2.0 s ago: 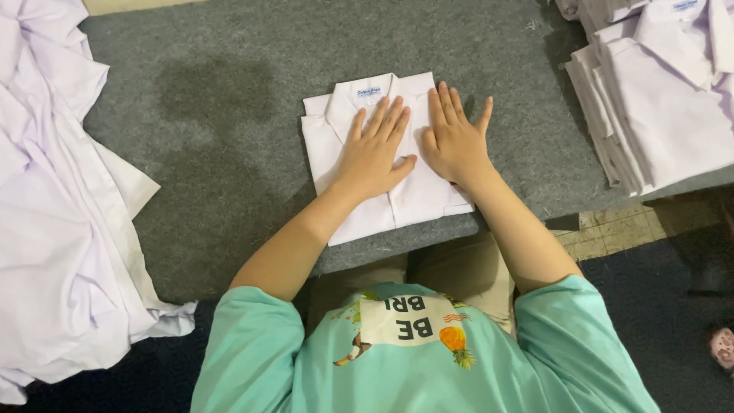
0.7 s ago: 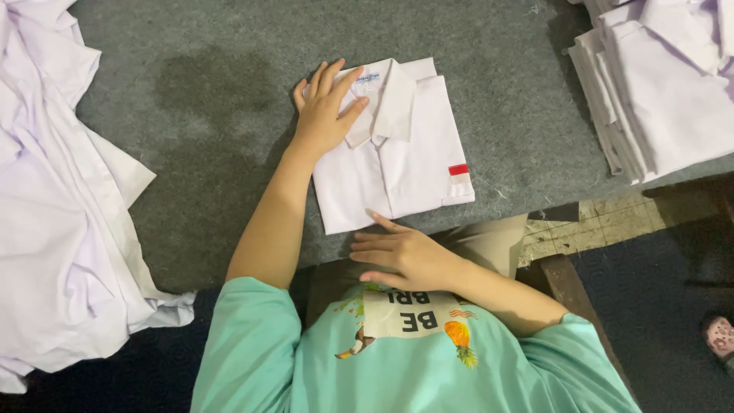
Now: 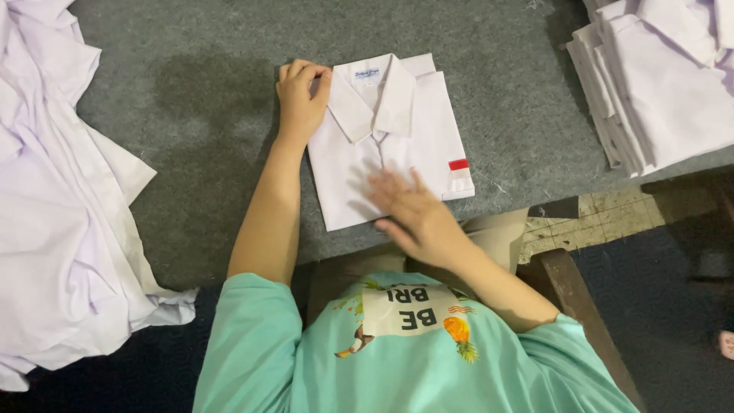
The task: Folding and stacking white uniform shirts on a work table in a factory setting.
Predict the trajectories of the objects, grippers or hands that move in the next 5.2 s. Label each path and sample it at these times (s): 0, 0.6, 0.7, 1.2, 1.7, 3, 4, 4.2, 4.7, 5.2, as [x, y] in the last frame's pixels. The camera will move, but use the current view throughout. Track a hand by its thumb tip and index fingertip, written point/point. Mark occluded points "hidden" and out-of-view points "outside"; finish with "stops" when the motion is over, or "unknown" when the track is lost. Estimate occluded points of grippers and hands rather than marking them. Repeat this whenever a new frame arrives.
folded white shirt with red flag patch: [388, 147] [386, 144] [385, 143] [399, 142] outside outside outside stops
left hand: [329, 74]/[331, 78] [323, 71]/[303, 84] [314, 79]/[296, 98] [345, 105]/[337, 114] outside outside [362, 28]/[350, 2] [195, 66]/[156, 23] outside [32, 195]/[23, 208]
right hand: [381, 226]/[369, 194] [458, 184]/[476, 184] [457, 184]/[474, 189] [466, 166]/[485, 135] outside outside outside outside [64, 205]/outside [67, 156]/[70, 163]

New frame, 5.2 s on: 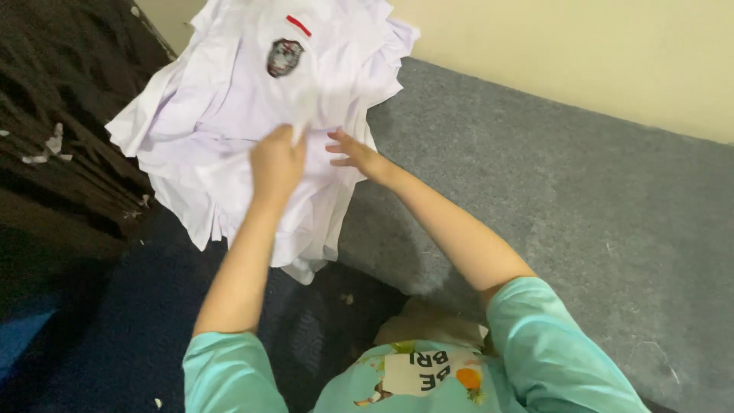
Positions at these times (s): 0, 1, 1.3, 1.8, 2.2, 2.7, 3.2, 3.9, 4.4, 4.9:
white shirt with crest and flag patch: [287, 75] [624, 268] [608, 260] [604, 206] [576, 199] [603, 179] [628, 62] [583, 182] [577, 188] [572, 197]
left hand: [307, 137]/[295, 140] [478, 175]/[450, 155] [456, 168]/[449, 177] [406, 105]/[423, 103] [430, 150]/[430, 172] [486, 93]/[490, 92] [474, 27]/[488, 4] [398, 228]/[397, 225] [427, 257]/[408, 275] [411, 273]/[409, 265]
right hand: [342, 128]/[328, 131] outside/[648, 398] [655, 391]/outside outside outside outside outside outside outside/[733, 354] [702, 342]/[721, 336]

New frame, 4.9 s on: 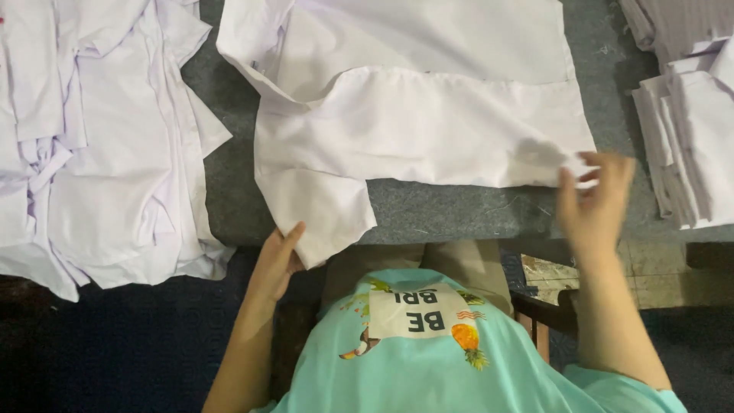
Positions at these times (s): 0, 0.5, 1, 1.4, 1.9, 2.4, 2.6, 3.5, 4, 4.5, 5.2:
white shirt with crest and flag patch: [413, 83] [415, 89] [413, 92] [411, 89] [409, 85] [400, 84] [402, 89] [410, 113] [412, 112] [406, 109] [403, 113]
left hand: [301, 224]/[304, 215] [316, 253]/[312, 261] [269, 172]/[248, 124] [267, 74]/[255, 71] [242, 104]/[217, 102] [239, 105]/[236, 119] [243, 119]/[234, 128] [259, 214]/[233, 198] [290, 116]/[273, 83] [266, 83]/[256, 65] [325, 54]/[298, 38]
right hand: [560, 172]/[571, 160] [366, 235]/[362, 227] [585, 156]/[599, 145] [589, 164]/[592, 169] [593, 127]/[593, 131] [585, 60]/[590, 69] [585, 73]/[595, 79] [596, 207]/[597, 208] [590, 130]/[588, 132] [590, 101]/[590, 106] [563, 40]/[570, 53]

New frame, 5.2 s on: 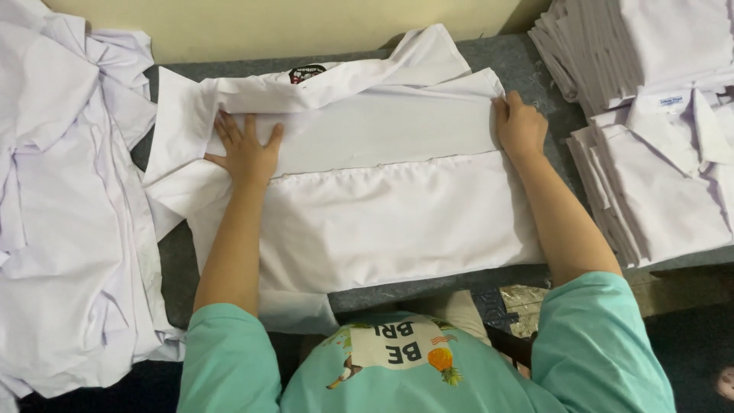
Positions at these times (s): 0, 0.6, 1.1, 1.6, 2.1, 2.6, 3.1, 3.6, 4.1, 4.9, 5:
left hand: [279, 126]/[251, 113] [366, 258]/[355, 212] [236, 234]/[211, 213] [200, 221]/[170, 214] [195, 224]/[169, 218] [192, 226]/[170, 219] [192, 227]/[170, 220] [204, 253]/[185, 255] [204, 270]/[203, 272] [224, 148]/[197, 130] [210, 125]/[178, 108]
right hand: [499, 100]/[508, 110] [358, 254]/[355, 213] [520, 205]/[533, 184] [466, 208]/[471, 199] [510, 205]/[510, 205] [500, 230]/[506, 226] [587, 216]/[578, 212] [596, 231]/[595, 241] [537, 254]/[544, 255] [567, 151]/[563, 153] [546, 106]/[543, 110]

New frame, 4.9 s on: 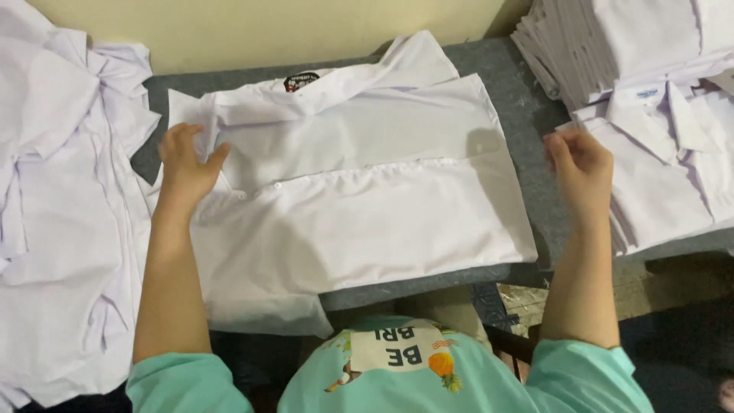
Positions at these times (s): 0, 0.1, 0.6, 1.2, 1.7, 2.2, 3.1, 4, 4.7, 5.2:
white shirt with crest and flag patch: [350, 178] [350, 178] [341, 178] [350, 185] [348, 204] [351, 198] [352, 187] [339, 170] stops
left hand: [222, 147]/[195, 130] [208, 127]/[176, 111] [181, 128]/[179, 122] [129, 193]/[158, 183] [204, 81]/[194, 101] [219, 84]/[213, 88] [212, 72]/[210, 66] [410, 156]/[419, 125] [437, 150]/[448, 135] [465, 148]/[471, 134]
right hand: [552, 138]/[548, 141] [529, 97]/[527, 101] [428, 48]/[440, 29] [527, 114]/[508, 116] [477, 97]/[484, 106] [477, 87]/[485, 98] [471, 71]/[474, 70] [467, 148]/[469, 124] [495, 123]/[497, 113] [496, 153]/[492, 128]

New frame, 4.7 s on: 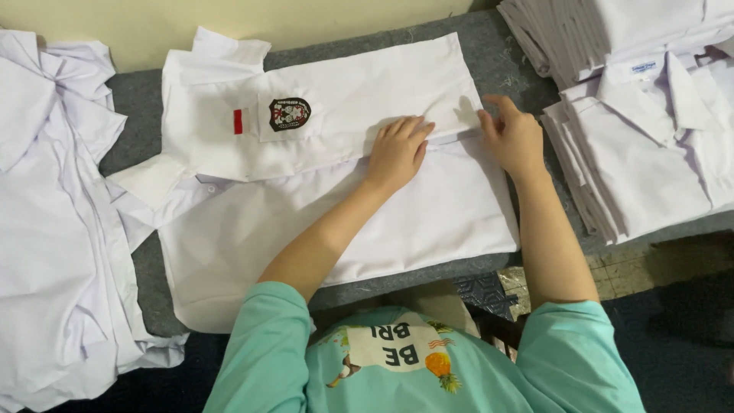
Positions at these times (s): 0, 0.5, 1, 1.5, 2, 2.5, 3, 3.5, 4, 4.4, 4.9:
left hand: [424, 142]/[434, 126] [454, 139]/[460, 122] [472, 148]/[468, 125] [228, 173]/[216, 185] [153, 173]/[158, 169] [167, 184]/[153, 187] [175, 177]/[142, 191] [152, 147]/[122, 165] [154, 152]/[146, 178] [154, 158]/[151, 185] [157, 156]/[150, 191]
right hand: [485, 112]/[486, 100] [486, 143]/[482, 117] [488, 129]/[487, 106] [474, 125]/[480, 112] [466, 119]/[482, 114] [469, 118]/[492, 115] [473, 116]/[493, 118] [485, 94]/[500, 117] [491, 94]/[502, 121] [475, 97]/[492, 122] [480, 96]/[495, 121]

